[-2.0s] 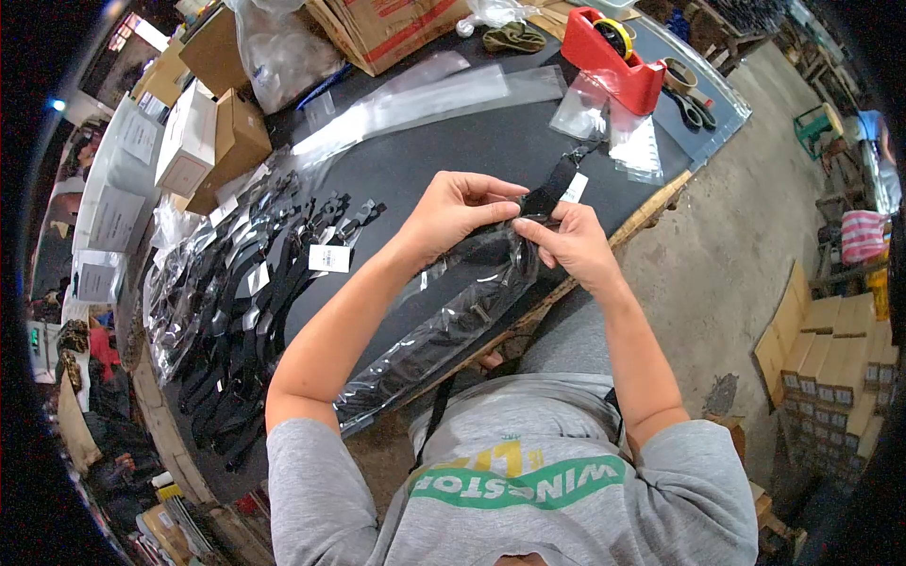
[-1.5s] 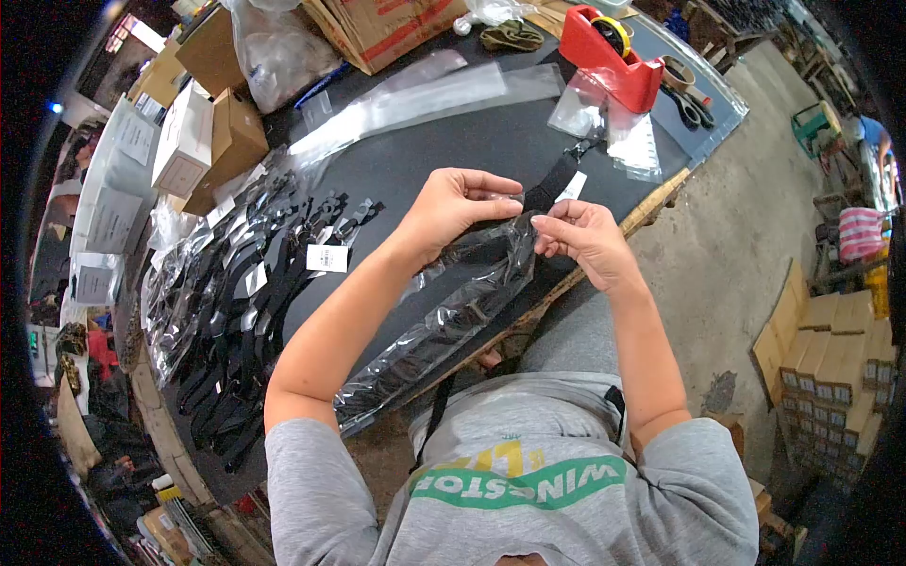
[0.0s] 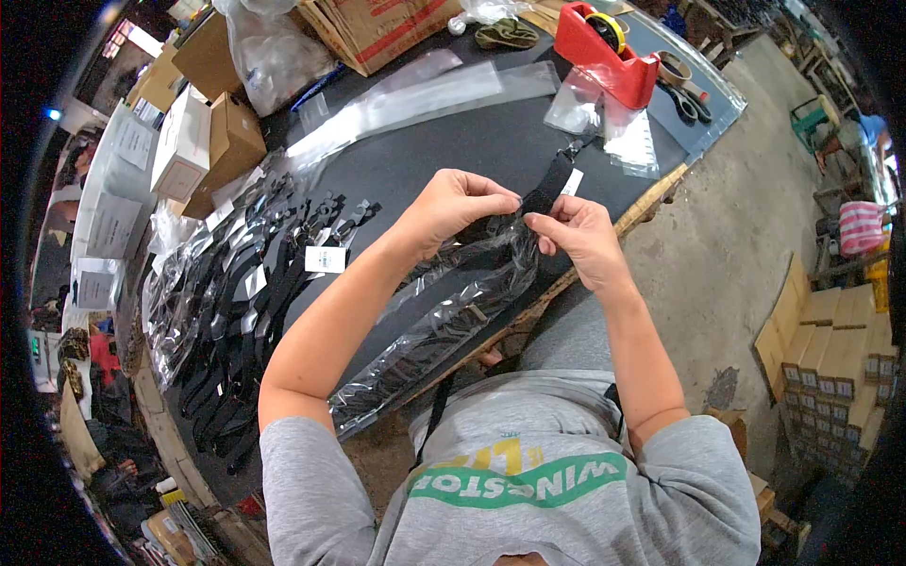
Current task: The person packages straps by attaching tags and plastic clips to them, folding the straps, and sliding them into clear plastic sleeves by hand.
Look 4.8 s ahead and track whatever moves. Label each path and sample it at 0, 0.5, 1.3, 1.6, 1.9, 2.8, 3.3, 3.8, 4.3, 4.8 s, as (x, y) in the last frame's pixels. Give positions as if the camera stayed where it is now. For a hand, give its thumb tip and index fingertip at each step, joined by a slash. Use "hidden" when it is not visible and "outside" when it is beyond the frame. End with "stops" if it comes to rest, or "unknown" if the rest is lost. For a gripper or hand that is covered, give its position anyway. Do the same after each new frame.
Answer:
black tagged strap in clear plastic sleeves: (512, 248) (517, 247) (519, 253) (519, 254) (518, 255) (521, 255) (522, 256) (519, 257) (515, 254) (501, 232)
left hand: (515, 206)/(515, 206) (524, 211)/(526, 204) (521, 218)/(534, 203) (522, 228)/(535, 203) (520, 233)/(530, 205) (525, 232)/(530, 204) (524, 232)/(525, 184) (521, 228)/(514, 179) (515, 228)/(511, 216) (504, 212)/(494, 199)
right hand: (531, 218)/(542, 227) (531, 217)/(535, 217) (533, 227)/(537, 221) (531, 221)/(537, 224) (530, 218)/(534, 222) (543, 225)/(542, 221) (537, 217)/(543, 215) (531, 218)/(537, 221) (532, 214)/(537, 216) (642, 113)/(638, 110)

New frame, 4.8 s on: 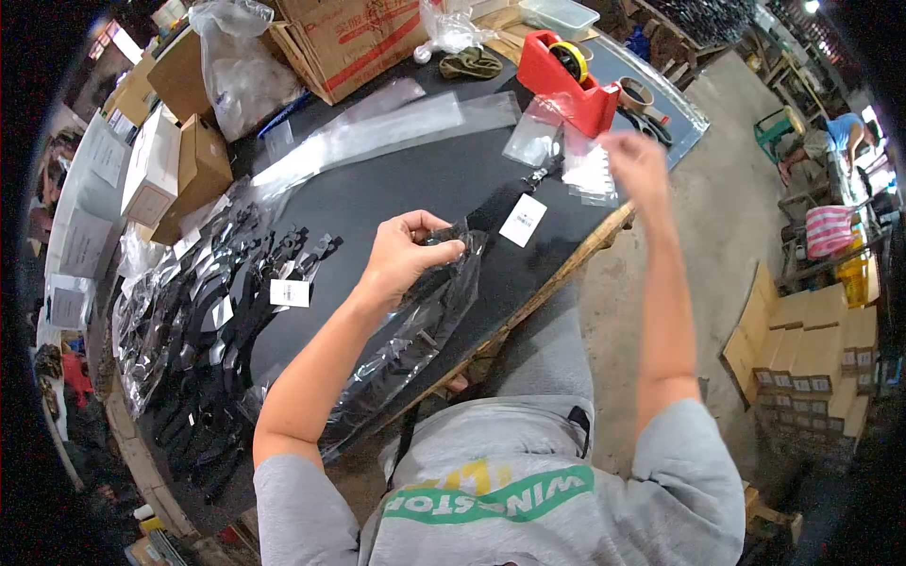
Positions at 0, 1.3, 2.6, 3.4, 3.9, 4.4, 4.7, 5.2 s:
black tagged strap in clear plastic sleeves: (459, 269) (458, 269) (448, 274) (456, 276) (456, 266) (455, 266) (446, 257) (413, 250)
left hand: (461, 249)/(452, 236) (455, 251)/(444, 233) (455, 246)/(446, 235) (462, 246)/(453, 235) (457, 233)/(454, 232) (457, 227)/(455, 234) (443, 218)/(442, 225) (416, 209)/(433, 214)
right hand: (600, 144)/(597, 141) (625, 93)/(620, 94) (465, 244)/(480, 174) (471, 232)/(493, 214) (466, 235)/(502, 224) (478, 240)/(504, 228) (493, 234)/(489, 224) (445, 203)/(434, 186)

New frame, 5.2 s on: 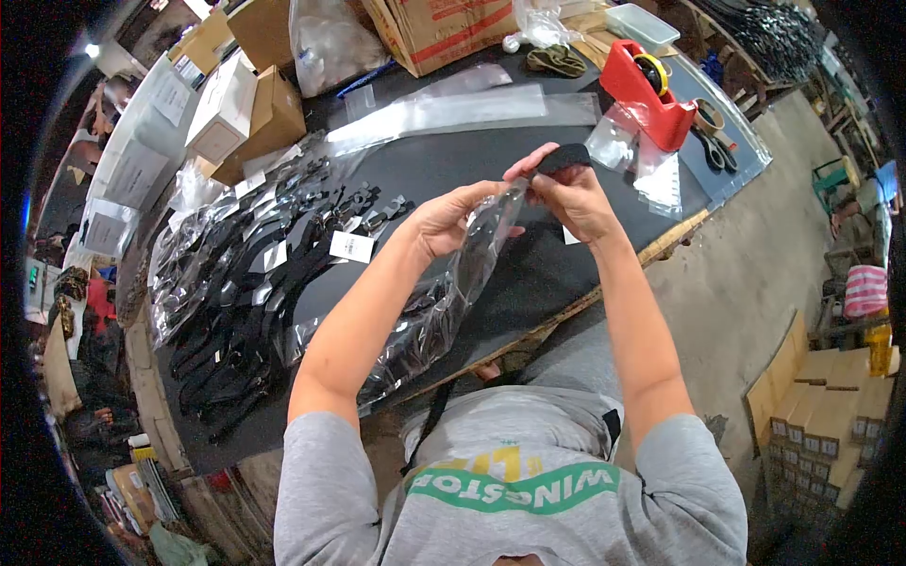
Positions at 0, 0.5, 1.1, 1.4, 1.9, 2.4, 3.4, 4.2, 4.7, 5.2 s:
black tagged strap in clear plastic sleeves: (493, 221) (490, 207) (495, 224) (493, 222) (495, 228) (494, 230) (494, 231) (493, 235) stops
left hand: (502, 183)/(516, 192) (478, 174)/(479, 172) (480, 181)/(480, 178) (475, 178)/(476, 178) (481, 185)/(476, 179) (486, 187)/(478, 182) (485, 180)/(482, 173) (486, 190)/(480, 185) stops
right hand: (532, 181)/(524, 164) (499, 156)/(511, 156) (511, 189)/(506, 194) (506, 187)/(505, 195) (505, 193)/(503, 203) (500, 194)/(502, 206) (500, 194)/(504, 205) (493, 200)/(503, 213) (491, 200)/(501, 210) (500, 205)/(503, 204)

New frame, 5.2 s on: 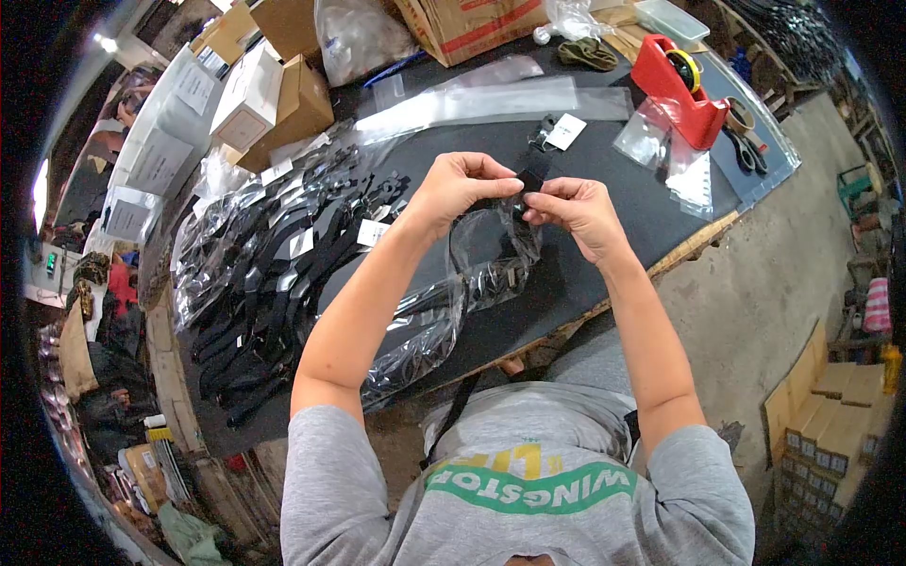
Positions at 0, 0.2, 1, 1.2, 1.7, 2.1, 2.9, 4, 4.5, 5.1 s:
black tagged strap in clear plastic sleeves: (525, 232) (524, 231) (526, 234) (526, 235) (527, 234) (525, 219) (519, 223) (513, 214) (518, 227) (519, 229)
left hand: (517, 187)/(510, 181) (518, 189)/(510, 181) (512, 205)/(517, 177) (510, 204)/(515, 181) (510, 197)/(509, 180) (508, 192)/(505, 177) (498, 189)/(495, 173) (492, 183)/(488, 163) (501, 185)/(484, 167) (503, 185)/(480, 172)
right hand: (533, 197)/(536, 197) (529, 197)/(534, 199) (524, 197)/(528, 193) (522, 198)/(526, 193) (532, 198)/(536, 196) (731, 78)/(732, 74) (731, 104)/(724, 103) (679, 165)/(687, 123) (523, 186)/(539, 115) (521, 183)/(539, 122)

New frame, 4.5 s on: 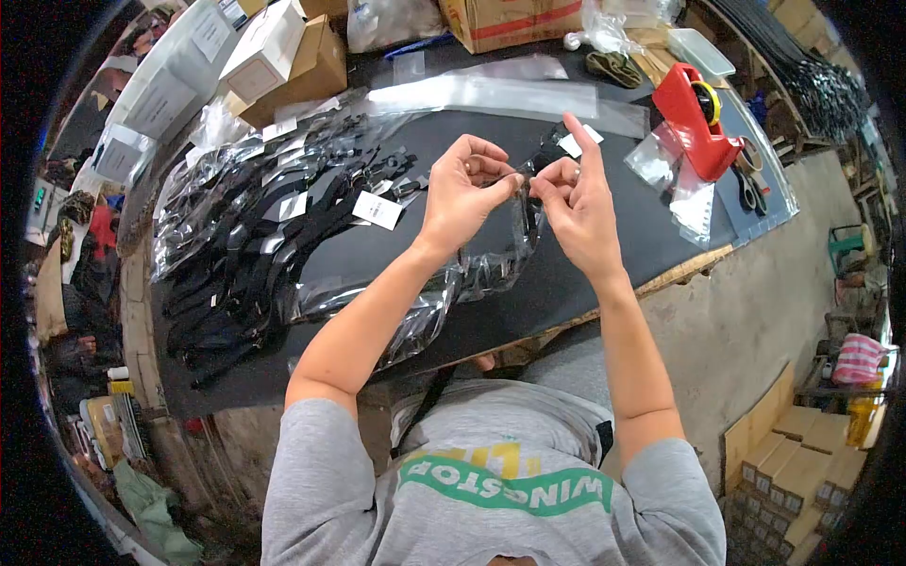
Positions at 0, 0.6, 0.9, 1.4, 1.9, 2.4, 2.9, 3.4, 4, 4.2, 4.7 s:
black tagged strap in clear plastic sleeves: (528, 224) (530, 226) (530, 226) (534, 226) (526, 225) (525, 223) (524, 224) (517, 234) (559, 258) (572, 275) (554, 237)
left hand: (517, 179)/(502, 159) (518, 180)/(498, 162) (522, 180)/(503, 164) (527, 182)/(510, 168) (521, 174)/(505, 163) (524, 176)/(524, 153) (519, 175)/(523, 178) (522, 189)/(547, 201) (599, 229)/(588, 217) (611, 249)/(589, 230) (577, 206)/(550, 181)
right hand: (540, 184)/(569, 118) (538, 181)/(567, 124) (537, 180)/(567, 125) (541, 178)/(568, 160) (542, 176)/(570, 156) (538, 181)/(571, 155) (543, 188)/(572, 162) (540, 202)/(563, 169) (558, 187)/(565, 136) (550, 204)/(560, 171) (645, 58)/(625, 59)

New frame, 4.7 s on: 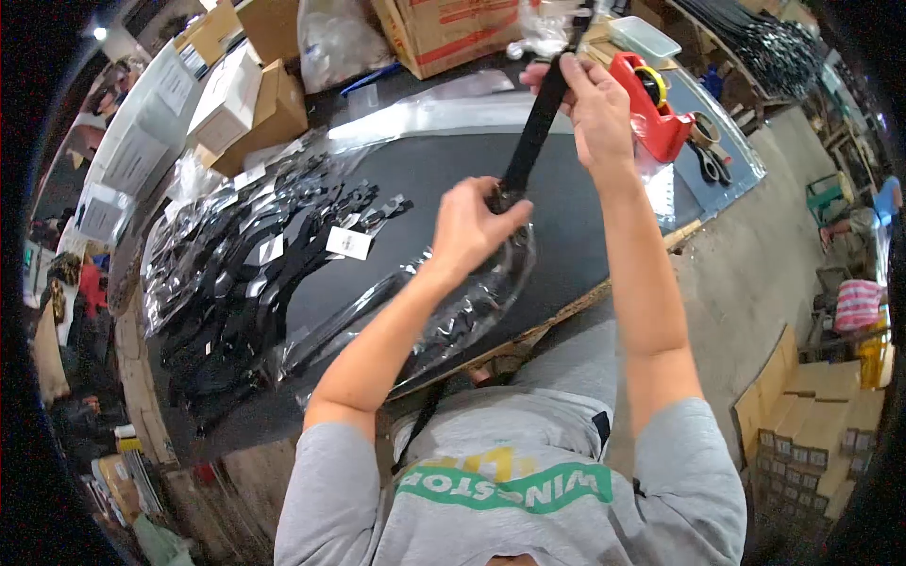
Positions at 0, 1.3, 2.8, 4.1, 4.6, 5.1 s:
black tagged strap in clear plastic sleeves: (515, 243) (500, 275) stops
red tape dispenser: (653, 109) (653, 109) (653, 109) (664, 85) (661, 84) (656, 88)
small clear plastic bags: (638, 154) (621, 147) (623, 146) (622, 147) (644, 149) (649, 127)
left hand: (529, 209)/(502, 190) (608, 159)/(590, 150) (612, 133)/(597, 132) (626, 147)/(609, 131) (648, 145)/(625, 119) (640, 102)/(636, 113)
right hand: (570, 55)/(552, 60) (645, 168)/(647, 168) (638, 165)/(662, 150) (684, 96)/(692, 80) (680, 92)/(691, 80) (674, 100)/(684, 100)

